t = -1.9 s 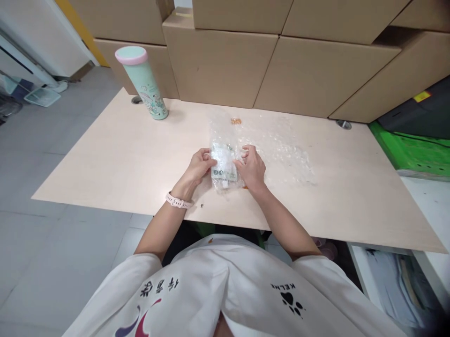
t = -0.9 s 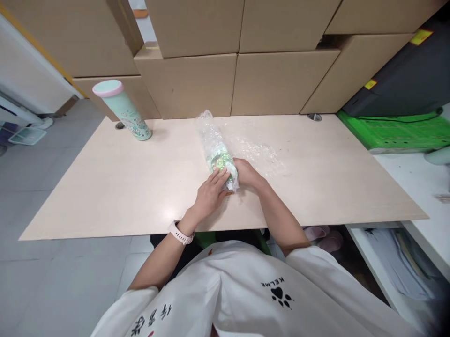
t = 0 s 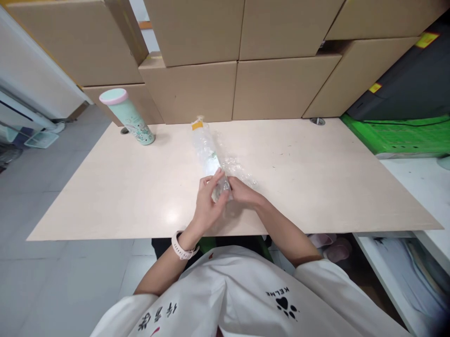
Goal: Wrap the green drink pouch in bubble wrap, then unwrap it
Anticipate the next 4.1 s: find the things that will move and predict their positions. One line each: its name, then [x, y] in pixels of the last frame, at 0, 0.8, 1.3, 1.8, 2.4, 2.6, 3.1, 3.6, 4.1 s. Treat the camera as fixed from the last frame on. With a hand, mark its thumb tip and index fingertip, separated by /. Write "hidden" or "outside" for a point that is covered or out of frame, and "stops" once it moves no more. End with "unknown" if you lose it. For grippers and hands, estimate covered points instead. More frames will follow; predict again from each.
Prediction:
green and white drink pouch: [216, 172] [223, 179] [229, 176] [224, 174] [216, 180] [221, 175] [219, 185] [219, 175] [214, 176]
clear bubble wrap sheet: [217, 164] [219, 167] [222, 164] [222, 162] [212, 161] [212, 158] [217, 186] [220, 177] [216, 178]
left hand: [225, 189]/[223, 171] [229, 191]/[230, 179] [233, 197]/[231, 181] [230, 189]/[228, 177] [212, 175]/[203, 158] [197, 170]/[183, 145] [202, 178]/[206, 162] [217, 170]/[214, 164] [212, 180]/[213, 162]
right hand: [221, 193]/[215, 191] [233, 171]/[229, 171] [243, 173]/[238, 175] [228, 176]/[235, 165] [220, 180]/[218, 162] [224, 176]/[224, 154] [228, 189]/[219, 165] [222, 170]/[236, 151] [211, 185]/[211, 164]

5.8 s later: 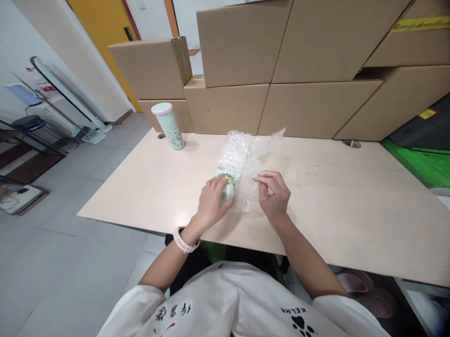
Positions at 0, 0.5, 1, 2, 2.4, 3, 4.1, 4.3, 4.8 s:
green and white drink pouch: [225, 183] [213, 183] [211, 182] [187, 185] [187, 185] [187, 183] [215, 180] [215, 180] [211, 185]
clear bubble wrap sheet: [245, 170] [253, 168] [250, 176] [241, 182] [241, 182] [235, 184] [250, 178] [250, 177] [243, 180]
left hand: [229, 197]/[226, 179] [200, 186]/[194, 169] [218, 193]/[216, 178] [176, 199]/[174, 187] [175, 202]/[174, 189] [169, 191]/[165, 184] [227, 191]/[234, 180] [225, 200]/[232, 202] [199, 185]/[197, 174]
right hand: [262, 180]/[251, 181] [294, 173]/[284, 168] [255, 184]/[245, 184] [244, 187]/[241, 185] [190, 196]/[188, 184] [183, 205]/[187, 193] [233, 186]/[230, 183] [232, 185]/[232, 181] [221, 194]/[213, 188]

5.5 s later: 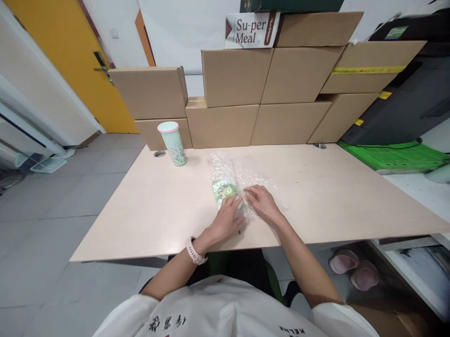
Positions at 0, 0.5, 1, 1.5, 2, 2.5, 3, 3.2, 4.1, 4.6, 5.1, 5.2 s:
green and white drink pouch: [225, 194] [226, 193] [227, 195] [226, 197] [228, 190] [227, 204] [231, 206] [232, 195] [221, 194] [223, 193] [226, 187] [224, 189]
clear bubble wrap sheet: [243, 187] [243, 187] [244, 188] [227, 183] [227, 184] [222, 200] [231, 207] [229, 200] [222, 196] [224, 195] [227, 188] [227, 191]
left hand: [240, 218]/[243, 200] [239, 213]/[245, 202] [233, 212]/[234, 202] [217, 202]/[222, 201] [228, 197]/[230, 186] [227, 221]/[243, 210] [214, 173]/[225, 178] [211, 177]/[226, 181] [223, 194]/[219, 176] [222, 192]/[217, 176] [217, 191]/[214, 184] [219, 190]/[219, 188]
right hand: [248, 194]/[243, 192] [247, 195]/[244, 189] [267, 182]/[270, 189] [225, 198]/[214, 198] [237, 198]/[231, 181] [232, 199]/[236, 201] [237, 204]/[231, 194] [237, 192]/[237, 186] [222, 188]/[221, 174] [229, 181]/[228, 173] [229, 177]/[228, 180] [225, 175]/[221, 177]

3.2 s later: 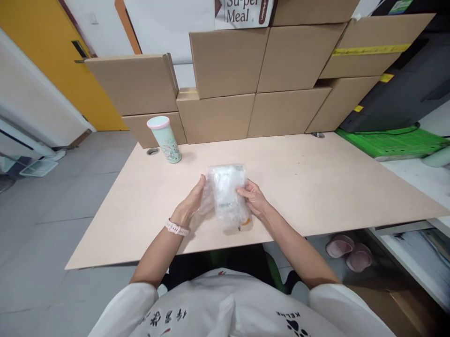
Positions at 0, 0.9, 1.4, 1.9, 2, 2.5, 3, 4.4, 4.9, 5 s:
green and white drink pouch: [230, 192] [218, 189] [220, 189] [221, 184] [220, 187] [212, 188] [207, 183] [217, 177] [197, 196] [199, 195]
clear bubble wrap sheet: [228, 197] [219, 191] [220, 191] [222, 185] [221, 188] [221, 173] [246, 170] [240, 178] stops
left hand: [207, 176]/[223, 178] [221, 192]/[216, 173] [220, 189]/[214, 173] [214, 188]/[211, 182] [217, 188]/[216, 186] [212, 190]/[207, 175] [195, 190]/[191, 173] [197, 189]/[192, 176] unknown
right hand: [235, 189]/[235, 183] [220, 185]/[217, 171] [226, 178]/[225, 170] [226, 174]/[225, 177] [221, 173]/[218, 174] [244, 164]/[243, 168] [296, 167]/[299, 164] [223, 178]/[226, 175] [204, 201]/[204, 194] [206, 200]/[207, 190]

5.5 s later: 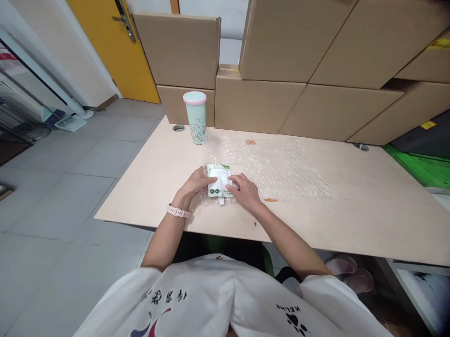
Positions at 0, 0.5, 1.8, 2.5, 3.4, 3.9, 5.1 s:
green and white drink pouch: [219, 181] [216, 178] [235, 184] [248, 179] [237, 182] stops
clear bubble wrap sheet: [264, 171] [272, 185] [277, 183] [268, 176] [253, 179] [240, 170] [240, 171]
left hand: [218, 178]/[215, 170] [216, 174]/[213, 167] [234, 189]/[234, 177] [257, 207]/[263, 185] [236, 192]/[229, 176] [246, 204]/[251, 187] [238, 189]/[224, 166]
right hand: [228, 185]/[228, 180] [224, 190]/[219, 189] [253, 180]/[248, 181] [248, 180]/[246, 185] [248, 186]/[242, 175] [249, 184]/[248, 183] [255, 186]/[253, 185]

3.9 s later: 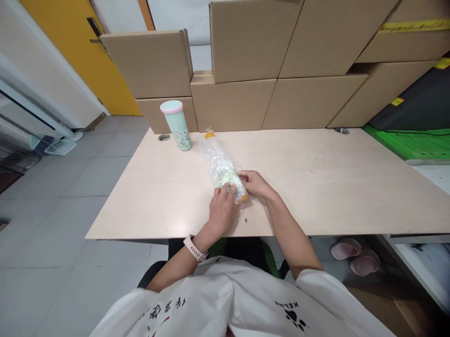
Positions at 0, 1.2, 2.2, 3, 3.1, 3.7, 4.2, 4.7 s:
green and white drink pouch: [227, 181] [228, 183] [229, 173] [238, 181] [235, 179] [237, 187] [235, 173] [226, 170]
clear bubble wrap sheet: [225, 170] [227, 172] [231, 148] [229, 163] [229, 148] [236, 189] [236, 175] [227, 173]
left hand: [236, 203]/[238, 186] [226, 190]/[210, 169] [228, 180]/[231, 167] [214, 167]/[210, 145] [216, 168]/[212, 148] [223, 175]/[222, 168] [238, 177]/[238, 173] [224, 172]/[218, 164]
right hand: [236, 183]/[235, 182] [243, 184]/[242, 183] [238, 163]/[225, 173] [240, 172]/[234, 169] [240, 175]/[233, 170] [240, 180]/[233, 173] [236, 164]/[242, 168] [232, 171]/[245, 154]

